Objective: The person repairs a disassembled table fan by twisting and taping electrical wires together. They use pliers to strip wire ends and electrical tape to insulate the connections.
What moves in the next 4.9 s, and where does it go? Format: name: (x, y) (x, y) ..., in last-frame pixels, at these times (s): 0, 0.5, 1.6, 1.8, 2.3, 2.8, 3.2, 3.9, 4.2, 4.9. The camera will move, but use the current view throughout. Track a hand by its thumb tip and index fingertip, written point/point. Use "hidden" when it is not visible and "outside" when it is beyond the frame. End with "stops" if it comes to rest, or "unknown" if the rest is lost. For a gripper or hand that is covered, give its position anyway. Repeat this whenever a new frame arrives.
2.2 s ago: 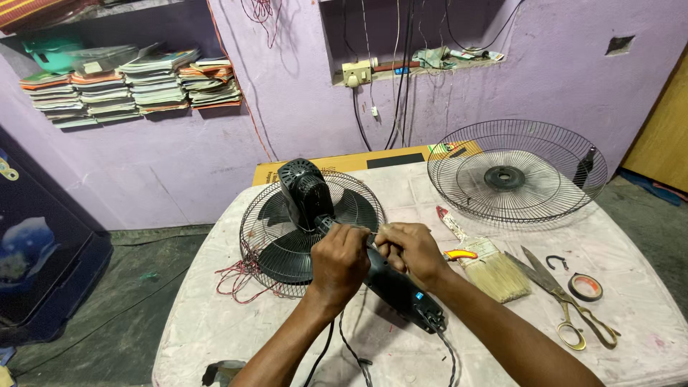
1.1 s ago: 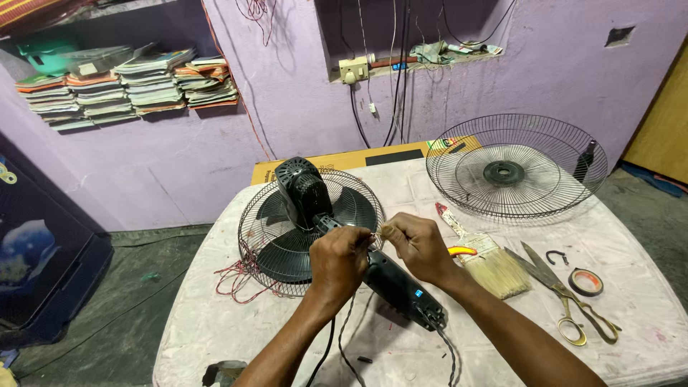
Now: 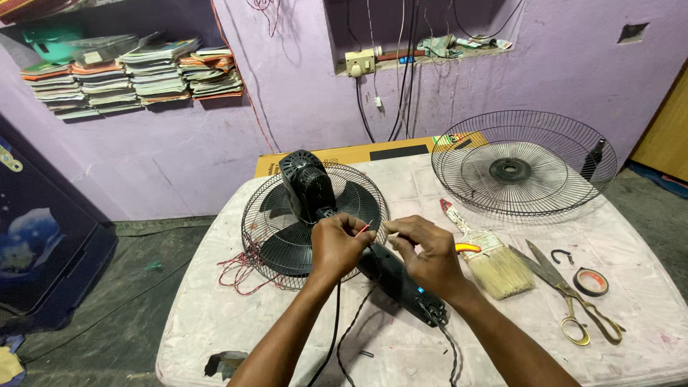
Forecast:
black electrical tape roll: (590, 282) (590, 282) (590, 282) (590, 282) (596, 268) (398, 264) (373, 273) (380, 286) (379, 292) (367, 295)
black cord with red and black wire ends: (340, 283) (343, 292) (367, 286) (368, 292) (361, 290) (352, 295) (343, 291) (350, 292) (344, 290) (344, 314)
left hand: (372, 232)/(365, 233) (362, 226)/(358, 226) (375, 238)/(381, 238) (366, 238)/(372, 243) (358, 244)/(361, 245) (354, 259)/(356, 252) (364, 281)/(365, 273) (363, 287)/(357, 283) (362, 286)/(361, 287) (353, 294)/(350, 290)
right hand: (391, 240)/(385, 225) (380, 256)/(382, 262) (393, 236)/(398, 238) (476, 248)/(519, 216) (566, 265)/(599, 262) (400, 288)/(399, 250) (378, 294)/(373, 262) (375, 305)/(374, 274) (382, 306)/(373, 281) (375, 297)/(368, 286)

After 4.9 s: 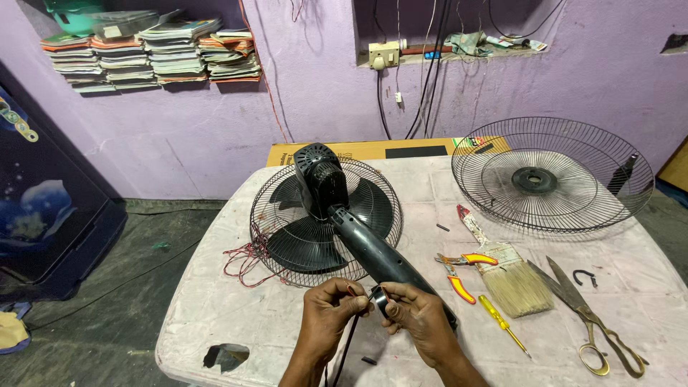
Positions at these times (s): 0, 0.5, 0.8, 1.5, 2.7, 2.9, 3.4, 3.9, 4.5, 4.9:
black electrical tape roll: (382, 302) (424, 309) (421, 318) (432, 322) (394, 316) (389, 318) (390, 322) (388, 330) (375, 306) (380, 334)
black cord with red and black wire ends: (355, 318) (370, 298) (378, 303) (385, 314) (367, 321) (370, 319) (366, 318) (367, 317) (357, 334) (357, 322)
left hand: (366, 298)/(364, 294) (370, 301)/(364, 297) (372, 313)/(371, 308) (379, 322)/(377, 317) (377, 320)/(376, 310) (379, 324)/(381, 300) (374, 321)/(381, 309) (370, 318)/(376, 311) (370, 332)/(370, 331) (361, 325)/(359, 320)
right hand: (388, 304)/(380, 290) (390, 302)/(404, 281) (390, 301)/(405, 291) (397, 311)/(406, 303) (387, 332)/(388, 305) (382, 337)/(380, 302) (381, 341)/(376, 305) (382, 347)/(381, 347) (408, 320)/(364, 302) (374, 352)/(369, 348)

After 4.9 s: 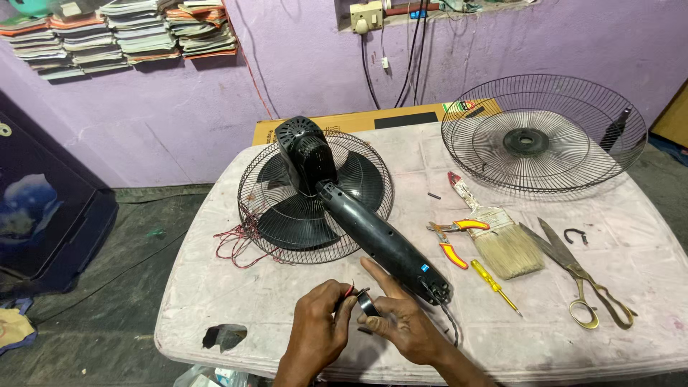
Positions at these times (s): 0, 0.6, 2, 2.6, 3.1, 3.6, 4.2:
black electrical tape roll: (368, 306) (366, 283) (365, 315) (358, 296) (364, 323) (349, 295) (356, 314)
black cord with red and black wire ends: (348, 296) (351, 307) (341, 312) (344, 326) (338, 319) (337, 322) (331, 316)
left hand: (352, 298)/(350, 293) (355, 305)/(352, 304) (354, 312)/(357, 304) (354, 320)/(351, 318) (350, 317)/(347, 317) (348, 319)/(342, 324) (341, 317)/(343, 311)
right hand: (366, 323)/(362, 320) (387, 293)/(353, 278) (360, 335)/(351, 332) (385, 283)/(354, 261) (366, 344)/(360, 346) (366, 290)/(334, 288) (355, 335)/(359, 313)

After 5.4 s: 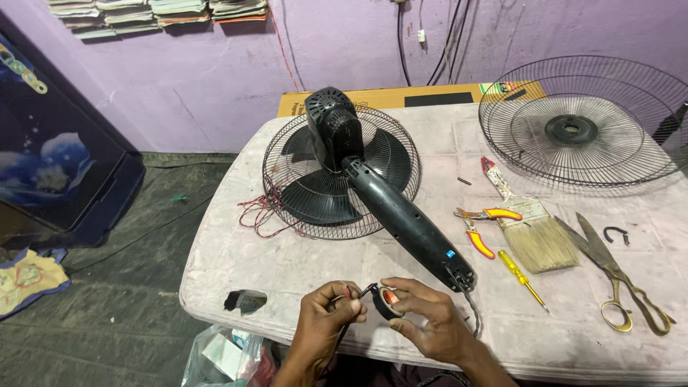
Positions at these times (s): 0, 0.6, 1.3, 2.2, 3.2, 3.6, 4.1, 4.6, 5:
black electrical tape roll: (388, 303) (379, 302) (378, 317) (379, 336) (371, 326) (367, 341) (370, 312) (372, 309) (375, 322)
black cord with red and black wire ends: (355, 301) (378, 321) (355, 308) (349, 301) (351, 311) (348, 320) (360, 325) stops
left hand: (355, 305)/(353, 300) (385, 322)/(377, 317) (364, 309)/(364, 305) (363, 298)/(371, 289) (358, 316)/(353, 308) (353, 319)/(345, 321) (369, 333)/(341, 341) (365, 328)/(352, 304) (368, 330)/(367, 325)
right hand: (388, 328)/(390, 312) (434, 272)/(380, 294) (376, 342)/(367, 320) (383, 368)/(380, 340) (365, 343)/(350, 330) (370, 365)/(358, 363) (412, 304)/(358, 302) (373, 334)/(364, 318) (371, 350)/(368, 332)

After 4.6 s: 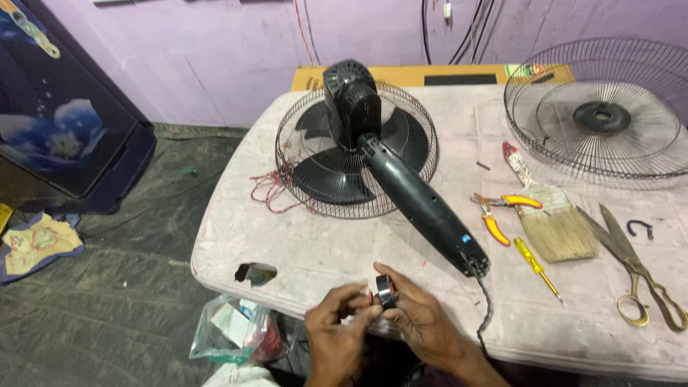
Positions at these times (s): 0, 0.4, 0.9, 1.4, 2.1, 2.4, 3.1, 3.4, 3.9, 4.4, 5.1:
black electrical tape roll: (385, 291) (387, 304) (394, 316) (391, 318) (380, 290) (384, 297) (395, 324) (395, 296) (396, 293) (390, 306) (415, 299)
black cord with red and black wire ends: (369, 300) (368, 305) (370, 301) (363, 298) (364, 306) (361, 305) (373, 312) (378, 314) (383, 289) (364, 289) (364, 277)
left hand: (376, 310)/(364, 285) (378, 312)/(378, 307) (380, 301)/(379, 299) (378, 299)/(368, 300) (381, 312)/(373, 299) (367, 307)/(368, 298) (373, 311)/(376, 303) (382, 315)/(384, 306) (377, 298)/(385, 284) (375, 293)/(374, 293) (377, 278)/(372, 276)
right hand: (385, 316)/(375, 300) (382, 332)/(378, 314) (386, 345)/(394, 320) (384, 348)/(394, 336) (381, 316)/(374, 294) (385, 318)/(385, 316) (426, 363)/(407, 323) (384, 322)/(379, 295) (385, 312)/(392, 276) (385, 321)/(384, 295) (426, 306)/(403, 280)

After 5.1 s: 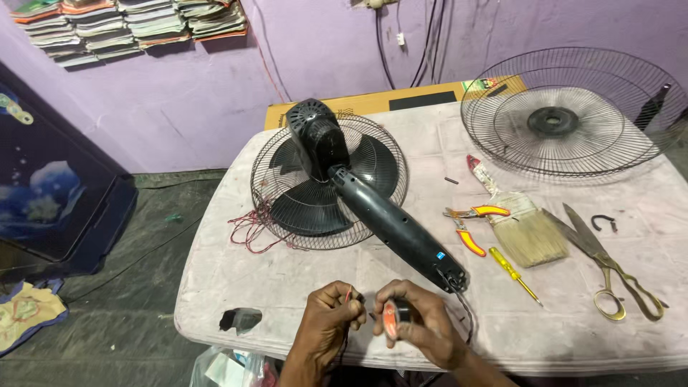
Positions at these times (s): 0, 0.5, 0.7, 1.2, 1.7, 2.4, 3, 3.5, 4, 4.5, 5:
black electrical tape roll: (396, 319) (395, 295) (392, 299) (391, 297) (398, 302) (406, 304) (398, 349) (431, 324) (435, 333) (437, 330) (428, 321)
black cord with red and black wire ends: (348, 302) (350, 302) (355, 302) (357, 311) (353, 302) (362, 303) (371, 310) (389, 322) (396, 326) stops
left hand: (361, 302)/(357, 300) (354, 300)/(359, 299) (359, 300)/(366, 302) (365, 305)/(361, 305) (337, 288)/(343, 284) (356, 303)/(357, 289) (373, 301)/(379, 306) (393, 327)/(397, 322) (397, 332)/(399, 331) (397, 330)/(395, 330) (396, 320)/(395, 335)
right hand: (405, 325)/(383, 301) (377, 298)/(366, 290) (370, 302)/(367, 299) (369, 293)/(367, 301) (381, 293)/(375, 298) (374, 311)/(377, 293) (374, 333)/(381, 327) (398, 316)/(401, 304) (402, 326)/(401, 313) (408, 332)/(410, 334) (404, 329)/(396, 317)

